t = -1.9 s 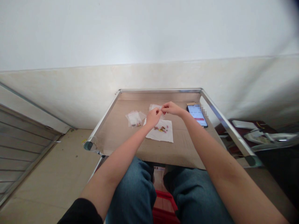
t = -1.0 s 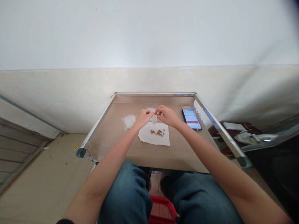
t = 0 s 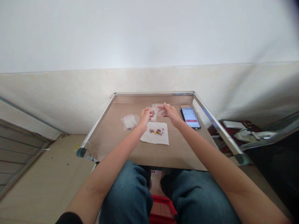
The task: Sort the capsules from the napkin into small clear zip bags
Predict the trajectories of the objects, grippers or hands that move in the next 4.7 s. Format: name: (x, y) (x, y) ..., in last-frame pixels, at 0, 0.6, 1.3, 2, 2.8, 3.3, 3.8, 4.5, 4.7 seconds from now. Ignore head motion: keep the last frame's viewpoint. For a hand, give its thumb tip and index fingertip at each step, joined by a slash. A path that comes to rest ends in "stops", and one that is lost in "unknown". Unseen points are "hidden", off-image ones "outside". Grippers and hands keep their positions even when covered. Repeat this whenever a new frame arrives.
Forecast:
small clear zip bag: (157, 110) (161, 106) (160, 108) (158, 111) (153, 109) stops
left hand: (151, 110)/(151, 110) (152, 105)/(152, 103) (155, 105)/(153, 104) (152, 108)/(153, 107) (149, 108)/(149, 106) (145, 108)/(146, 105) stops
right hand: (164, 103)/(158, 108) (168, 103)/(164, 107) (165, 105)/(165, 110) (162, 108)/(166, 115) (164, 107)/(165, 113) (152, 124)/(154, 126) (151, 125)/(153, 126) (150, 119)/(152, 124) (151, 118)/(151, 124)

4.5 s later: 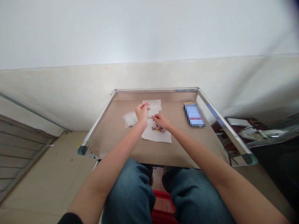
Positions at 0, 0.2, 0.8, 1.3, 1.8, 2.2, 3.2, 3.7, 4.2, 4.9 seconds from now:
small clear zip bag: (153, 105) (153, 105) (153, 105) (156, 106) (156, 108) (156, 110) (154, 110) stops
left hand: (147, 106)/(149, 103) (147, 106)/(149, 103) (150, 107)/(150, 103) (148, 107)/(146, 105) (154, 106)/(154, 102) (156, 111)/(158, 106) (151, 107)/(147, 103) (150, 109)/(146, 102) (151, 109)/(147, 104) (156, 109)/(153, 103)
right hand: (152, 117)/(154, 121) (153, 115)/(153, 121) (159, 107)/(156, 108) (161, 106)/(160, 108) (157, 108)/(157, 111) (157, 109)/(157, 111) (159, 112)/(158, 112) (157, 112)/(156, 111) stops

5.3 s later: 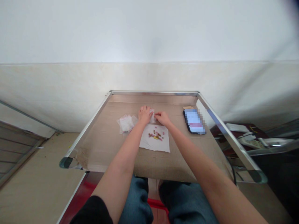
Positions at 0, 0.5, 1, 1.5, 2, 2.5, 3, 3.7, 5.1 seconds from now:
small clear zip bag: hidden (134, 125) (133, 125) (139, 107) (154, 117) (155, 119) (155, 120) (156, 119) (158, 114)
left hand: (153, 112)/(150, 109) (135, 112)/(134, 110) (129, 120)/(130, 120) (139, 101)/(140, 101) (154, 110)/(150, 110) (154, 112)/(150, 110) (154, 116)/(154, 116) (151, 117)/(155, 116) (147, 111)/(149, 112)
right hand: (155, 116)/(154, 116) (161, 116)/(160, 115) (163, 122)/(161, 121) (159, 114)/(157, 115) (154, 112)/(151, 112) (153, 116)/(149, 115) (156, 117)/(156, 120) (161, 117)/(162, 118) (162, 108)/(156, 114)

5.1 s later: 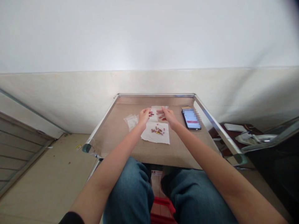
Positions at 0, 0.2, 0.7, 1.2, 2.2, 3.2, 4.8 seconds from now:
small clear zip bag: (159, 112) (159, 112) (161, 108) (160, 108) (159, 110) (152, 108) (151, 112)
left hand: (150, 110)/(151, 110) (154, 112)/(153, 109) (153, 104)/(154, 106) (155, 105)/(155, 106) (154, 109)/(153, 105) (146, 107)/(145, 104) (159, 120)/(156, 113)
right hand: (162, 107)/(157, 112) (164, 107)/(159, 111) (167, 106)/(162, 108) (168, 106)/(161, 109) (170, 105)/(163, 113) (154, 125)/(157, 129) (153, 128)/(153, 124)

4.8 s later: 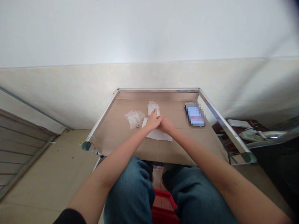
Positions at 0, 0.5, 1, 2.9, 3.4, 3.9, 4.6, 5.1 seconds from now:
small clear zip bag: (132, 119) (132, 119) (132, 119) hidden (131, 115) (131, 117) (129, 119) (123, 118)
left hand: (162, 116)/(158, 108) (161, 116)/(157, 115) (155, 115)/(151, 110) unknown
right hand: (155, 124)/(155, 120) (161, 116)/(162, 114) (158, 113)/(159, 110) (143, 120)/(141, 117) (144, 115)/(141, 113) (150, 112)/(148, 109) (149, 112)/(148, 109) (140, 112)/(139, 110)

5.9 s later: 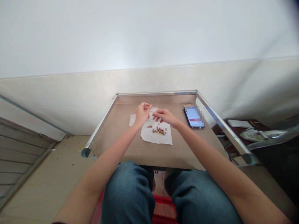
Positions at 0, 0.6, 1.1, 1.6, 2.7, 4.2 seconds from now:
small clear zip bag: (150, 119) (159, 118) (159, 119) (159, 119) (160, 117) (161, 114)
left hand: (151, 105)/(149, 106) (157, 110)/(157, 115) (158, 114)/(158, 116) (159, 115)/(158, 119) (157, 117)/(155, 122) (153, 113)/(154, 115)
right hand: (153, 113)/(153, 117) (159, 114)/(155, 116) (159, 114)/(157, 118) (160, 116)/(160, 119) (166, 115)/(165, 118) (166, 108)/(161, 111)

